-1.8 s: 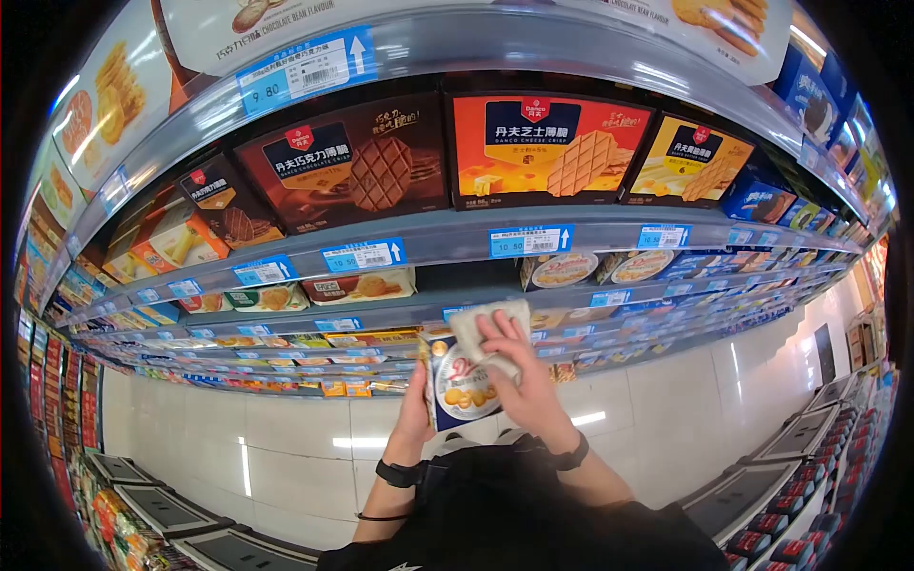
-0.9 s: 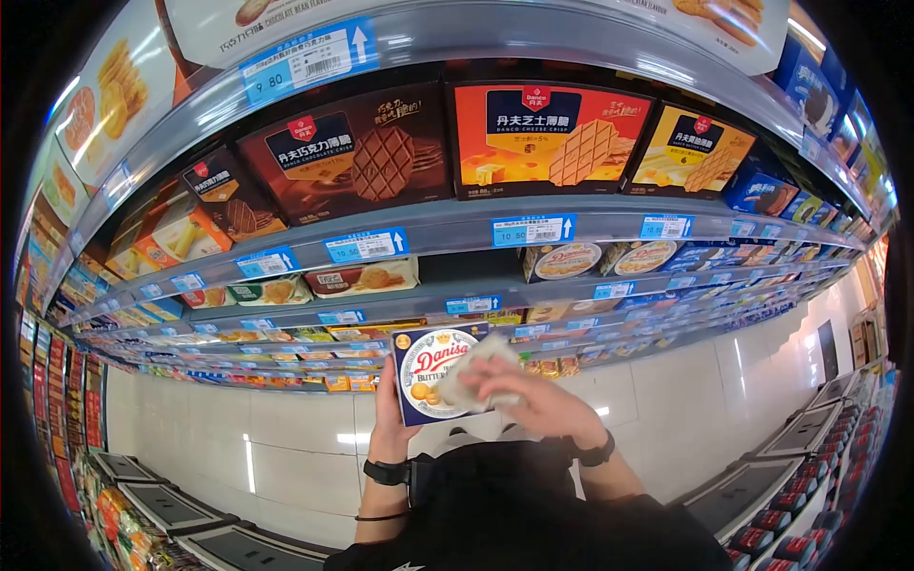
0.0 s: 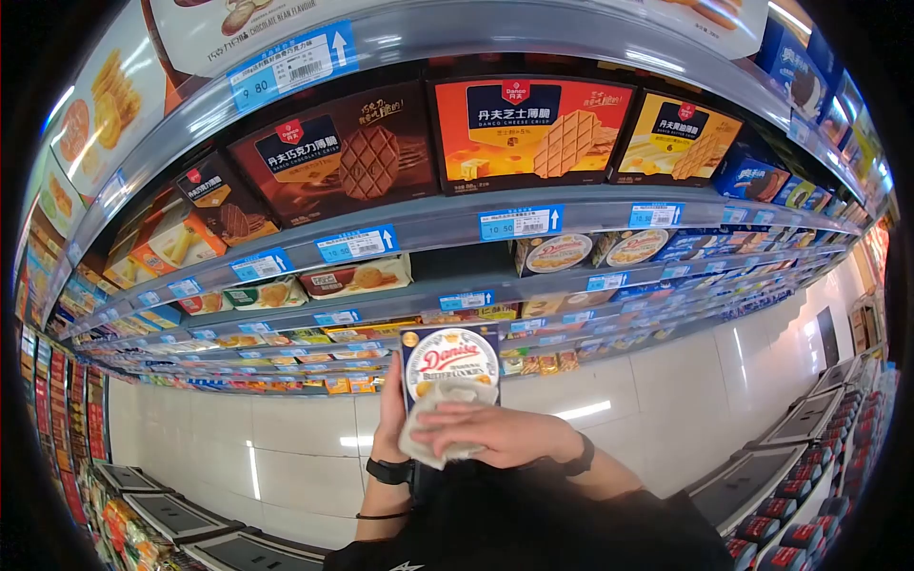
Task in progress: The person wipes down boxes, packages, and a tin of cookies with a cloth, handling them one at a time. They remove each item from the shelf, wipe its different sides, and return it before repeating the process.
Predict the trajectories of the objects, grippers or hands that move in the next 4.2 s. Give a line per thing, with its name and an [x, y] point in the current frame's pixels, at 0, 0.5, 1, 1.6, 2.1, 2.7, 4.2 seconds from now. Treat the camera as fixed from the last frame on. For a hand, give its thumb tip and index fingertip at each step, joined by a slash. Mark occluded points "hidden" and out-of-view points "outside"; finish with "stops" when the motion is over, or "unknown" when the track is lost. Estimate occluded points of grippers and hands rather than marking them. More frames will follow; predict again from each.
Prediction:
off-white cleaning cloth: [437, 425] [438, 396] [434, 389] [513, 338] [480, 348] [497, 355] [453, 362]
blue Danisa butter cookie box: [451, 373] [460, 374] [464, 373] [463, 370] [449, 387] [452, 350] [425, 376]
left hand: [396, 351]/[446, 348] [412, 361]/[445, 350] [405, 354]/[449, 351] [429, 365]/[437, 351] [420, 365]/[436, 356] [430, 360]/[412, 333] [368, 354]/[411, 334]
right hand: [463, 452]/[444, 453] [466, 426]/[442, 421] [463, 412]/[439, 407] [522, 357]/[521, 334] [500, 377]/[488, 360] [517, 360]/[507, 344] [470, 395]/[455, 390]

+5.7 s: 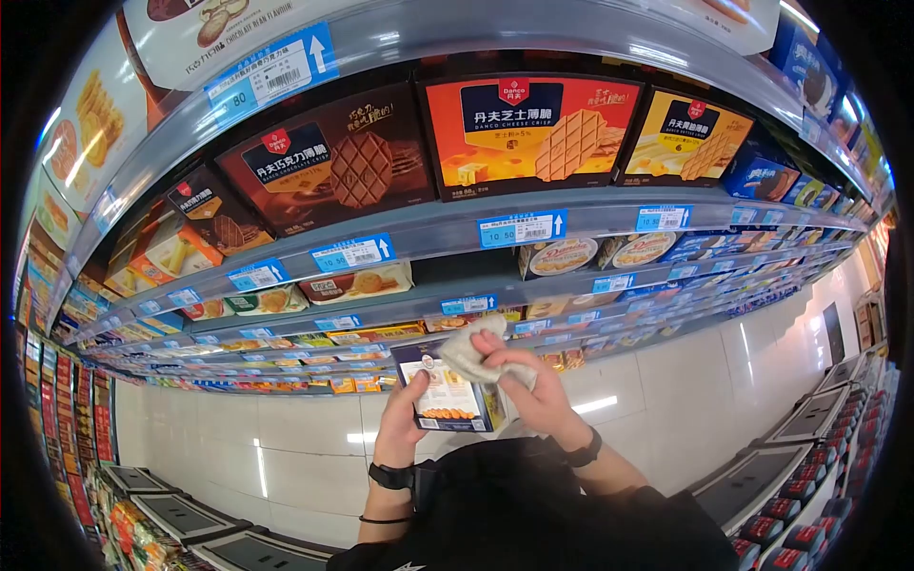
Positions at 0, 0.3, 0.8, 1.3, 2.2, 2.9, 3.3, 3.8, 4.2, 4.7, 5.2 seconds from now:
off-white cleaning cloth: [474, 351] [466, 385] [495, 358] [454, 389] [533, 324] [462, 360] [524, 351] [461, 372] [437, 401] [457, 381] [428, 402]
blue Danisa butter cookie box: [447, 385] [417, 367] [423, 352] [449, 344] [454, 343] [465, 346] [444, 351] [428, 375] [421, 367] [403, 365] [427, 374]
left hand: [419, 372]/[428, 354] [393, 363]/[412, 349] [387, 358]/[413, 344] [417, 366]/[439, 352] [455, 374]/[430, 347] [454, 386]/[435, 366] [420, 373]/[391, 344] [381, 375]/[435, 347] [364, 380]/[387, 347] [358, 381]/[393, 344] [379, 391]/[412, 360]
right hand: [501, 379]/[485, 366] [494, 400]/[477, 391] [515, 374]/[506, 358] [484, 418]/[459, 413] [541, 346]/[541, 324] [487, 387]/[465, 373] [537, 342]/[532, 326] [478, 393]/[469, 375] [462, 432]/[440, 424] [468, 413]/[456, 396] [473, 434]/[428, 428]

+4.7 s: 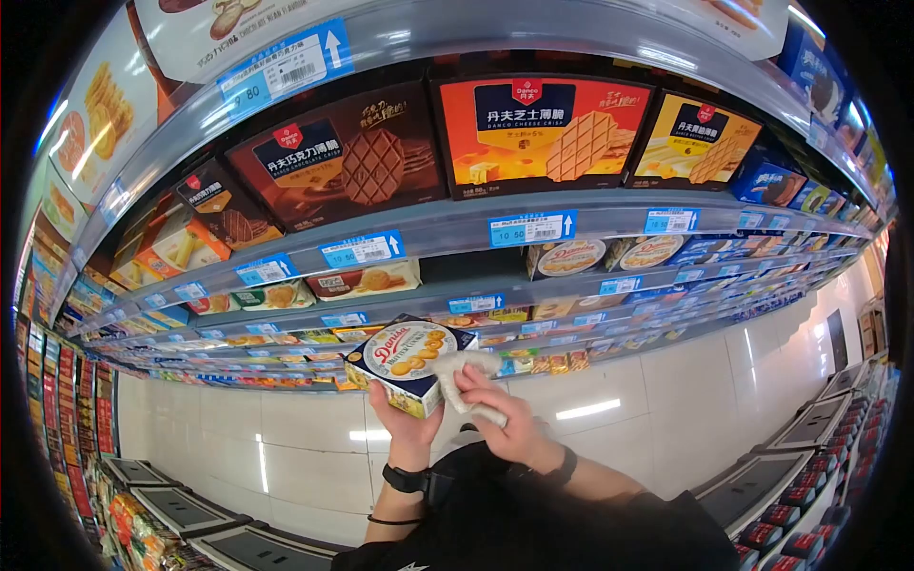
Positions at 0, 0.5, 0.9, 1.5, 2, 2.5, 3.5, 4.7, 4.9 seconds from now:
off-white cleaning cloth: [464, 380] [435, 401] [431, 404] [465, 376] [541, 345] [498, 355] [482, 315] [587, 300] [587, 294]
blue Danisa butter cookie box: [410, 363] [434, 372] [439, 383] [440, 391] [479, 366] [481, 366] [467, 282] [471, 259] [471, 259]
left hand: [364, 378]/[400, 342] [386, 389]/[419, 358] [380, 378]/[435, 357] [371, 375]/[433, 351] [465, 374]/[453, 346] [481, 387]/[472, 355] [445, 304]/[424, 280] [518, 303]/[516, 279] [548, 296]/[537, 268]
right hand: [474, 411]/[463, 394] [478, 433]/[434, 426] [460, 441]/[432, 434] [487, 405]/[470, 394] [553, 351]/[549, 338] [508, 387]/[490, 374] [497, 316]/[488, 306] [602, 305]/[598, 291] [603, 295]/[598, 284]

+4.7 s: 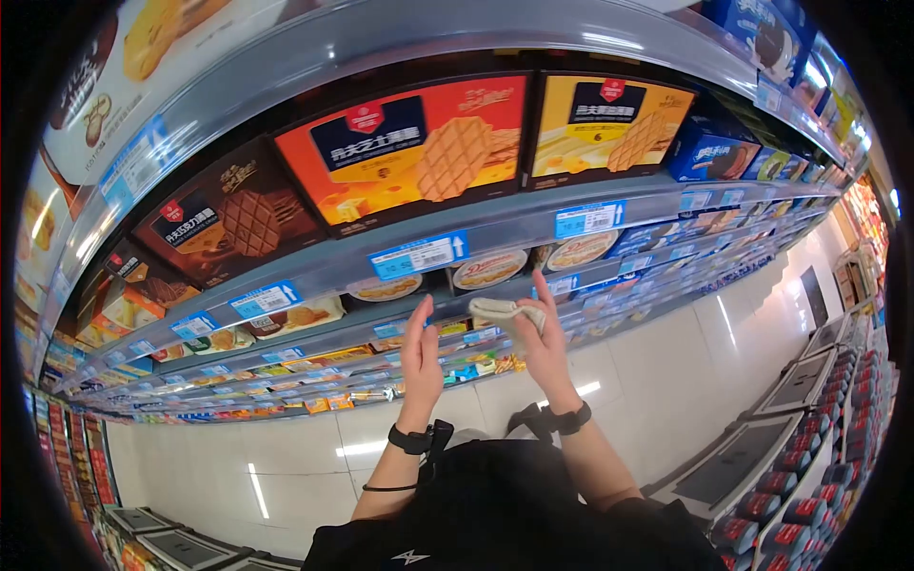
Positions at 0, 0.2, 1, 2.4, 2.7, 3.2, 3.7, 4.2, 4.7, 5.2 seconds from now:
off-white cleaning cloth: [506, 315] [507, 307] [551, 358] [506, 373] [474, 408] [486, 375] [491, 371] [516, 346] [528, 351] [526, 343]
blue Danisa butter cookie box: [488, 270] [488, 270] [510, 327] [468, 380] [450, 373] [454, 377] [428, 364] [457, 378] [467, 393] [463, 378]
left hand: [432, 327]/[429, 301] [462, 316]/[449, 287] [490, 370]/[459, 338] [409, 382]/[460, 356] [388, 381]/[439, 352] [396, 380]/[447, 353] [362, 378]/[419, 346] [437, 382]/[443, 366] [454, 396]/[438, 369] [479, 397]/[445, 372]
right hand: [522, 318]/[518, 304] [525, 306]/[519, 294] [566, 345]/[555, 333] [516, 391]/[506, 374] [503, 424]/[488, 413] [505, 407]/[485, 401] [509, 403]/[493, 392] [533, 355]/[523, 339] [546, 354]/[537, 336] [543, 376]/[536, 350]

